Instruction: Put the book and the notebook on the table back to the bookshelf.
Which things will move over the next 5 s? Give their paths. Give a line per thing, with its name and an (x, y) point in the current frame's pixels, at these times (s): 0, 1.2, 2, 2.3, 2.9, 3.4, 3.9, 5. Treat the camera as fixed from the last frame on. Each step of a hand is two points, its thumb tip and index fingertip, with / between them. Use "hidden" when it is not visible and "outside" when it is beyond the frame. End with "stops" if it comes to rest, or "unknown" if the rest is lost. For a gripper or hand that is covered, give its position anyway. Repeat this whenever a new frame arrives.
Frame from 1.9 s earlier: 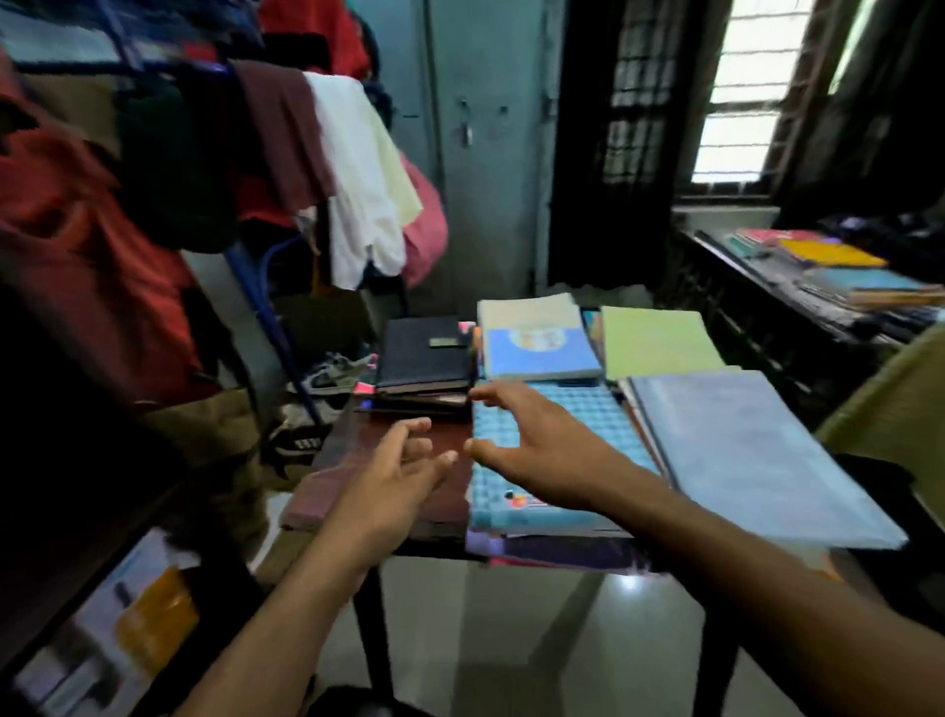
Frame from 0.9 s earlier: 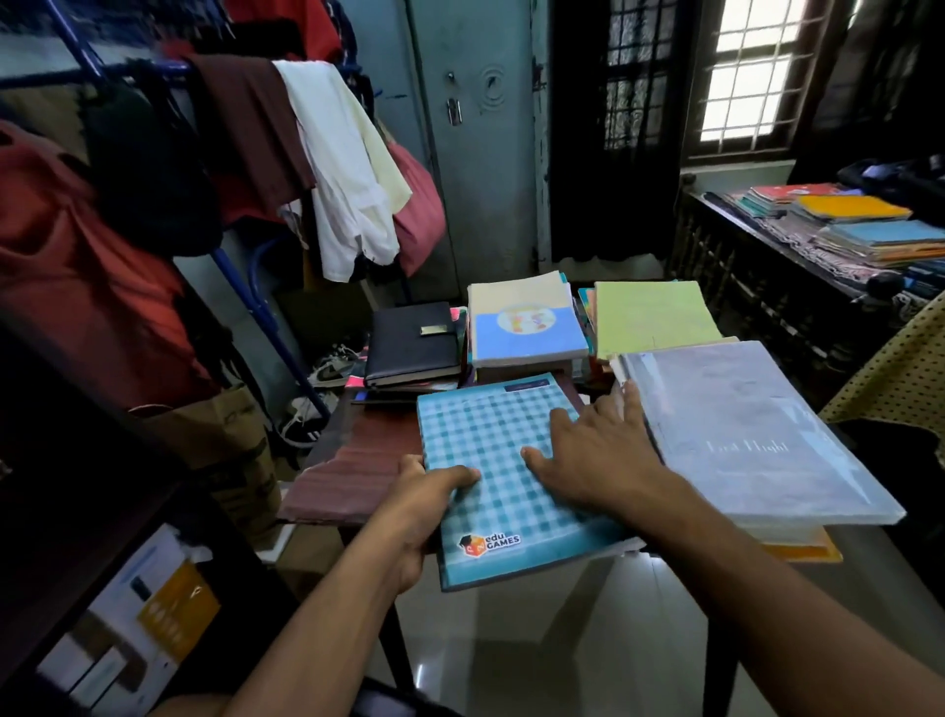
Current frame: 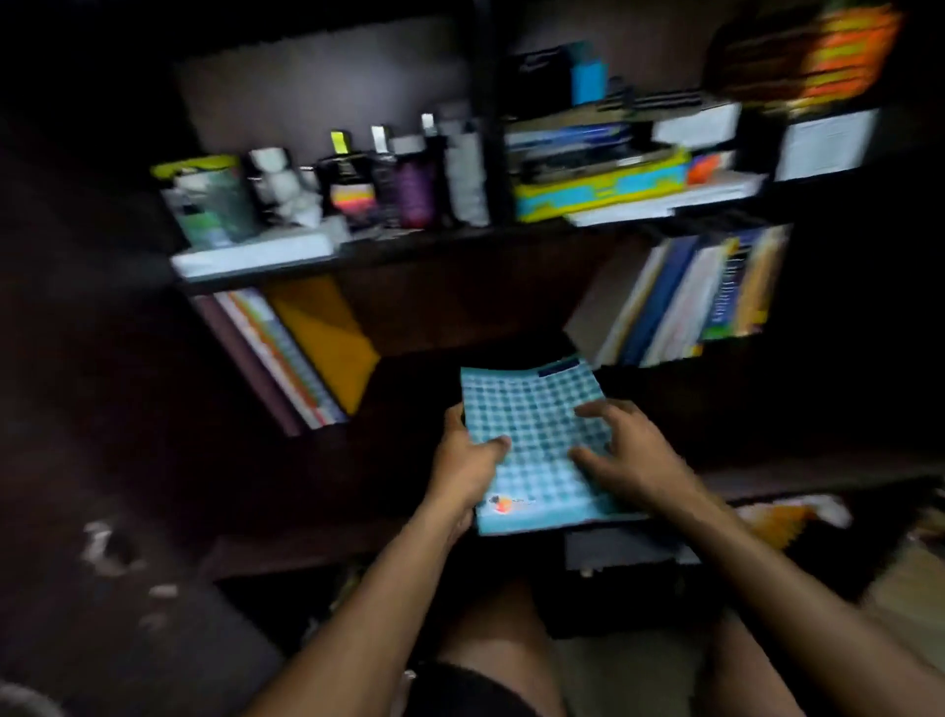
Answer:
teal checkered notebook: (542, 446) (216, 415) (239, 411) (286, 420) (315, 356) (302, 347) (280, 344) (290, 356)
teal checkered notebook: hidden (477, 429) (477, 429) (477, 429) (477, 429) (477, 429) (477, 429) (454, 461)
yellow folder bunched with thin notebooks: (325, 337) (322, 323) (359, 323) (361, 319) (367, 315) (360, 311) (339, 313) (357, 318)
left hand: (510, 443)/(484, 409) (228, 451)/(182, 436) (259, 467)/(250, 458) (285, 453)/(277, 443) (341, 382)/(315, 376) (342, 386)/(329, 403) (328, 400)/(332, 384) (408, 430)/(383, 395)
right hand: (575, 455)/(581, 417) (312, 395)/(331, 357) (354, 365)/(370, 348) (360, 362)/(369, 352) (361, 366)/(375, 349) (344, 366)/(365, 356) (322, 379)/(347, 361) (433, 401)/(443, 392)

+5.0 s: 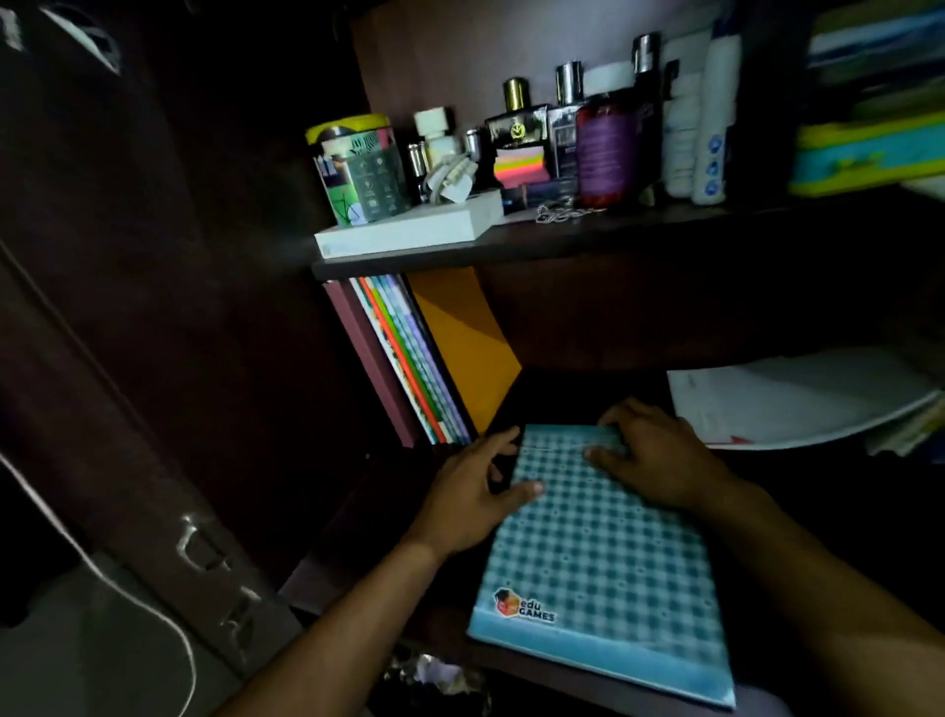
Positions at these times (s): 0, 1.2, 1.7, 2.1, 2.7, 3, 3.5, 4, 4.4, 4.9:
teal checkered notebook: (602, 554) (427, 414) (321, 418) (335, 418) (372, 420) (402, 411) (420, 379) (431, 363) (410, 335) (406, 335)
yellow folder bunched with thin notebooks: (467, 344) (467, 344) (462, 329) (468, 331) (511, 327) (513, 326) (509, 328) (482, 332) stops
left hand: (542, 484)/(519, 425) (428, 476)/(354, 433) (352, 476)/(271, 455) (368, 481)/(281, 471) (378, 460)/(300, 461) (402, 468)/(384, 459) (430, 405)/(414, 396) (449, 399)/(431, 377) (463, 397)/(445, 369) (469, 400)/(468, 379)
right hand: (584, 447)/(600, 435) (523, 448)/(509, 407) (449, 419)/(484, 365) (461, 413)/(472, 354) (510, 374)/(517, 354) (510, 374)/(518, 354) (510, 374)/(521, 350) (470, 396)/(501, 365) (459, 409)/(479, 359) (465, 413)/(477, 364)

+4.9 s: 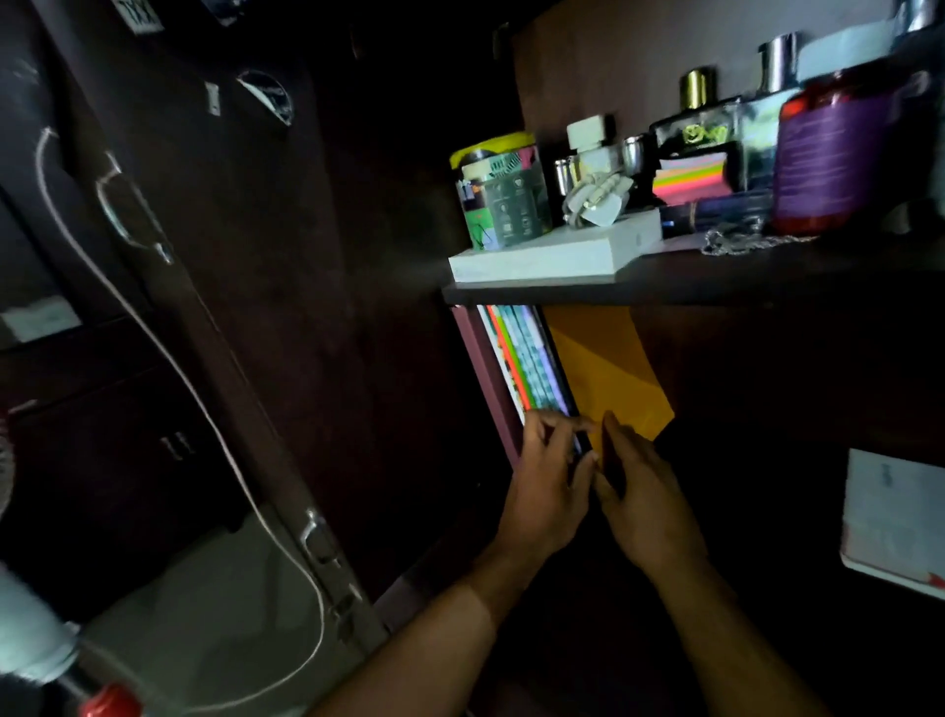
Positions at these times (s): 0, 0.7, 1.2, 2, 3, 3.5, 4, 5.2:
yellow folder bunched with thin notebooks: (608, 373) (603, 391) stops
left hand: (591, 451)/(592, 426) outside unknown
right hand: (586, 463)/(609, 408) outside unknown

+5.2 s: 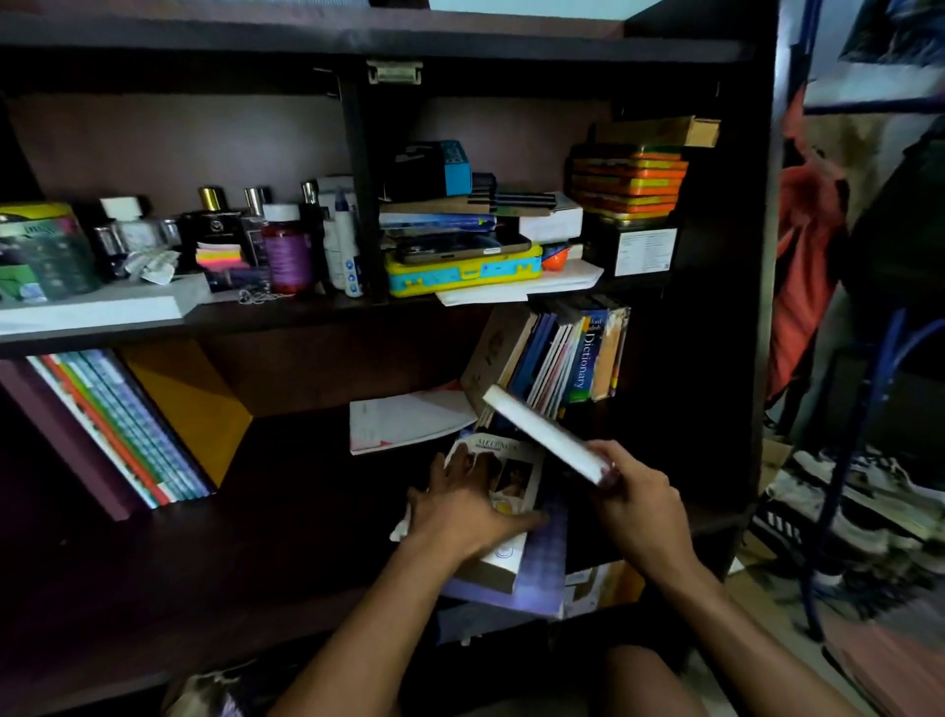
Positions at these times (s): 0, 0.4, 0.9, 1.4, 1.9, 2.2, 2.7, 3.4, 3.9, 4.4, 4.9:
maroon hardcover book: (549, 444) (582, 416) (515, 424) (499, 396) (505, 392) (513, 385) (470, 367) (475, 362) (479, 344) (501, 345) (494, 344)
thick white Medimix-cover book: (487, 503) (465, 510) (308, 528) (317, 488) stops
purple checkered notebook: (524, 569) (517, 561) (358, 553) (387, 520) stops
thin white booklet: (409, 418) (409, 418) (409, 418) (406, 415) (417, 382) hidden hidden hidden hidden hidden hidden
left hand: (543, 509)/(492, 454) (580, 583)/(552, 500) (425, 557)/(393, 504) (444, 442)/(438, 404) (426, 385)/(422, 369) (491, 346)/(495, 339) (440, 338)/(468, 354) (465, 355)/(456, 360) (505, 383)/(477, 361) (526, 389)/(489, 346) (518, 376)/(479, 351)
right hand: (583, 476)/(585, 443) (584, 435)/(606, 436) (516, 432)/(529, 431) (491, 447)/(496, 459) (494, 447)/(499, 454) (495, 445)/(500, 458) (466, 430)/(480, 427) (454, 422)/(479, 386) (476, 410)/(500, 376) (520, 408)/(557, 376) (504, 437)/(502, 408)

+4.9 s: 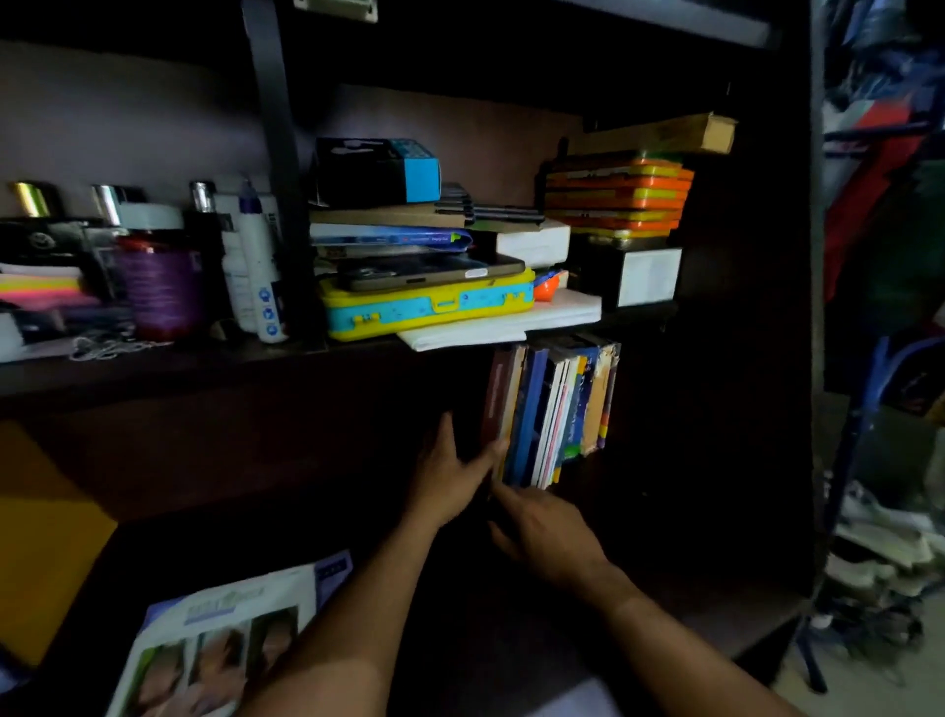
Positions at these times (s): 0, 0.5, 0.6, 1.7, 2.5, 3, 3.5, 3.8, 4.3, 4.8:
maroon hardcover book: (495, 402) (649, 444) (649, 444) (649, 444) (506, 388) (489, 390) (430, 398) (421, 397) (438, 397) (441, 408)
thick white Medimix-cover book: (214, 650) outside outside (665, 571) (604, 504) (593, 510) (541, 473) (546, 453) (534, 428) (527, 429)
blue and tan books: (524, 414) (642, 433) (642, 433) (642, 433) (531, 392) (514, 381) (460, 389) (454, 398) (470, 393) (475, 405)
left hand: (504, 436)/(445, 405) (266, 609)/(208, 594) (238, 713)/(155, 700) (546, 577)/(520, 521) (517, 463)/(457, 392) (522, 461)/(510, 390) (481, 427)/(435, 376) (464, 462)/(456, 388) (499, 450)/(474, 390) (492, 458)/(447, 382)
right hand: (491, 520)/(483, 479) (374, 618)/(395, 629) (365, 640)/(390, 644) (587, 547)/(585, 513) (583, 520)/(620, 500) (570, 533)/(610, 507) (528, 500)/(570, 455) (528, 491)/(572, 445) (502, 498)/(560, 429) (491, 476)/(535, 428)

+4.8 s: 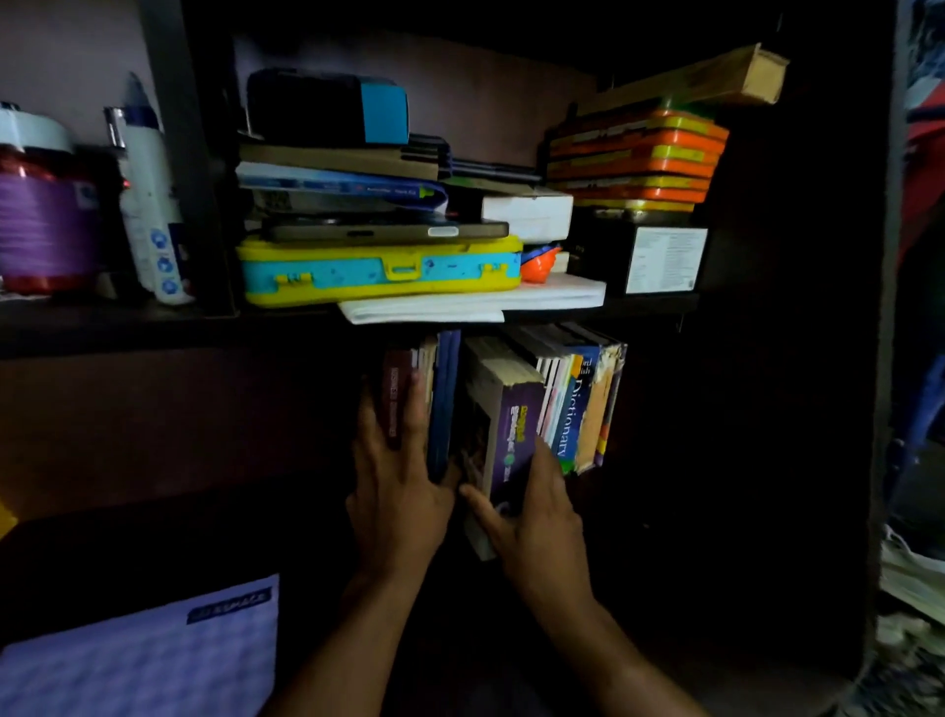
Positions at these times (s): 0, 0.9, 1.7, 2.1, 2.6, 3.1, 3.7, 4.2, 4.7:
maroon hardcover book: (394, 402) (426, 403) (419, 443) (419, 443) (419, 443) hidden hidden hidden hidden
thick white Medimix-cover book: (499, 436) (499, 417) (495, 458) (495, 458) hidden hidden hidden hidden hidden
purple checkered notebook: (155, 658) (155, 658) outside outside outside outside outside outside outside
yellow folder bunched with thin notebooks: outside outside outside outside outside outside (28, 462) outside outside
blue and tan books: (439, 402) (464, 420) (451, 451) (451, 451) (451, 451) hidden hidden hidden hidden
left hand: (466, 469)/(411, 373) (450, 424)/(383, 393) outside outside unknown
right hand: (460, 491)/(520, 435) (465, 503)/(483, 441) outside outside outside outside outside/(11, 523) outside outside

